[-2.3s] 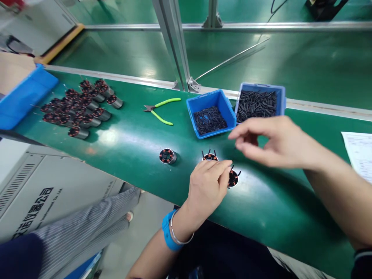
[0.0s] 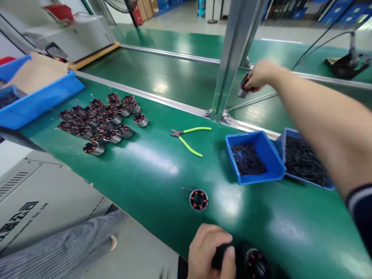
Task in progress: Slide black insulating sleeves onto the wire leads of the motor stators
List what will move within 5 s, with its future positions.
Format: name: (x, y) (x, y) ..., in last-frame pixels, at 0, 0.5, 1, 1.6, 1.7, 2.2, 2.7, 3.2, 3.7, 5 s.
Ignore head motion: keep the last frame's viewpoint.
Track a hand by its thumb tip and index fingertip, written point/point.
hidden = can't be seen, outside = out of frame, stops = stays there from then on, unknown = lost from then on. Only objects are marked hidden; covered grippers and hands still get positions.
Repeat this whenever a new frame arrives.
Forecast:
pair of motor stators: (246, 84) (251, 93) stops
motor stator: (256, 263) (256, 263) (258, 248) (265, 253) (265, 253) (262, 252) (271, 254) (271, 253) (267, 249) (270, 254)
left hand: (225, 246)/(231, 241) (208, 222)/(211, 210) (250, 270)/(241, 239) (253, 239)/(242, 207) (253, 237)/(242, 210) (250, 238)/(239, 226) (272, 237)/(279, 240) (272, 237)/(277, 236) (272, 235)/(273, 235) (261, 234)/(263, 231)
right hand: (254, 66)/(255, 90) (270, 149)/(263, 137) (251, 255)/(261, 241) (252, 232)/(251, 239) (256, 234)/(252, 237) (294, 150)/(290, 143) (292, 152)/(286, 149) (295, 149)/(287, 146) (281, 233)/(282, 241) (287, 232)/(271, 227)

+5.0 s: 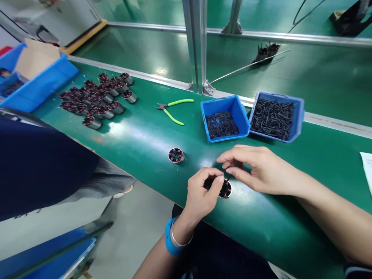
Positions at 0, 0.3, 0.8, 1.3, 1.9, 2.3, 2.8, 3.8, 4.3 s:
motor stator: (224, 188) (224, 188) (224, 189) (225, 187) (225, 185) (226, 190) (229, 194) stops
motor stator: (176, 156) (176, 156) (176, 156) (176, 156) (176, 156) (176, 156) (176, 156) (210, 176) (212, 173)
left hand: (221, 177)/(223, 175) (221, 175)/(223, 177) (221, 179)/(223, 178) (217, 177)/(218, 173) (219, 175)/(222, 173) (220, 184)/(213, 168) (215, 195)/(213, 175) (194, 169)/(188, 157) (213, 176)/(210, 160)
right hand: (231, 166)/(219, 163) (227, 168)/(213, 161) (253, 130)/(246, 121) (268, 118)/(261, 119) (225, 170)/(207, 152) (218, 177)/(200, 156) (225, 162)/(214, 155) (206, 175)/(204, 172) (207, 163)/(208, 163)

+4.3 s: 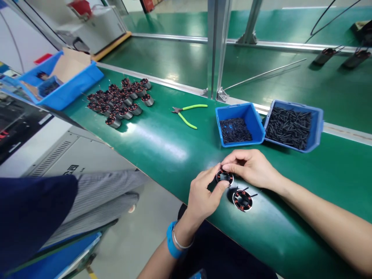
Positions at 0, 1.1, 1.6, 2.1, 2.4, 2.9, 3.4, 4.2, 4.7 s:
motor stator: (224, 177) (225, 178) (226, 178) (227, 179) (229, 179) (227, 180) (227, 179) (229, 179) (255, 72)
left hand: (226, 181)/(223, 164) (232, 170)/(234, 167) (232, 169)/(235, 168) (224, 165)/(224, 166) (224, 165)/(226, 165) (221, 173)/(218, 167) (221, 169)/(221, 166) (221, 169)/(223, 167) (224, 191)/(220, 163)
right hand: (221, 167)/(221, 167) (267, 129)/(264, 129) (236, 159)/(227, 153) (234, 155)/(221, 146) (229, 158)/(214, 149) (258, 135)/(250, 122) (284, 123)/(281, 121) (226, 164)/(222, 167) (238, 166)/(231, 162)

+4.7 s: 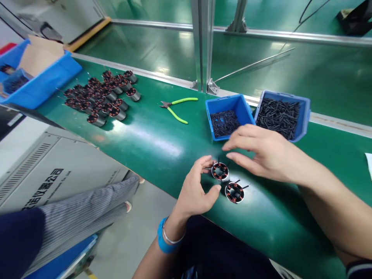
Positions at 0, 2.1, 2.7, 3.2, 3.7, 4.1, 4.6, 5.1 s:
motor stator: hidden (159, 140) (213, 178) (223, 187) stops
motor stator: hidden (127, 139) (161, 149) stops
motor stator: hidden (142, 136) (179, 154) stops
left hand: (216, 185)/(211, 158) (161, 145)/(159, 132) (222, 185)/(213, 176) (231, 186)/(231, 176) stops
right hand: (228, 160)/(221, 157) (215, 124)/(213, 124) (229, 125)/(225, 125) (239, 173)/(243, 171) (237, 172)/(239, 170) stops

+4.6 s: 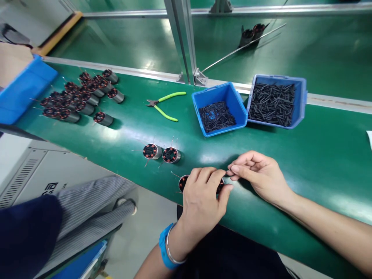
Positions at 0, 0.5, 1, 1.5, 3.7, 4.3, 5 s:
green-handled cutting pliers: (162, 105) (162, 105) (162, 105) (162, 105) (139, 102) (254, 180) (274, 165)
left hand: (229, 183)/(226, 173) (229, 183)/(226, 173) (228, 183)/(226, 173) (230, 183)/(226, 173) (208, 169)/(212, 166) (225, 170)/(232, 170) (228, 185)/(233, 172)
right hand: (232, 168)/(236, 167) (232, 167)/(237, 166) (231, 167)/(236, 166) (231, 169)/(236, 167) (144, 97)/(145, 89) (253, 185)/(251, 184) (270, 172)/(273, 174)

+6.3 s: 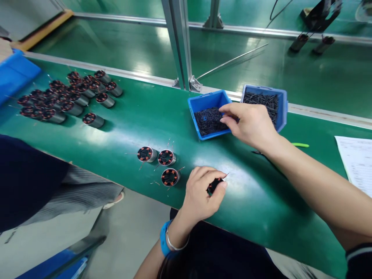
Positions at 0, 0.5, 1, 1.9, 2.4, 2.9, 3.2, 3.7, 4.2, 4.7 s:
motor stator: (170, 177) (170, 177) (170, 177) (170, 177) (170, 177) (170, 177) (170, 177) (170, 177) (170, 177) (195, 182)
left hand: (223, 182)/(227, 177) (224, 182)/(228, 175) (223, 183)/(228, 175) (223, 183)/(228, 175) (223, 182)/(228, 176) (224, 183)/(228, 178) (226, 189)/(222, 174) (221, 198)/(211, 177) (205, 203)/(198, 179) (201, 177)/(204, 169)
right hand: (224, 117)/(217, 111) (232, 172)/(236, 169) (232, 170)/(236, 167) (231, 171)/(234, 169) (233, 175)/(226, 168) (232, 177)/(226, 177) (231, 177)/(226, 177) (218, 181)/(218, 184) (211, 137)/(203, 135) (206, 120)/(207, 120)

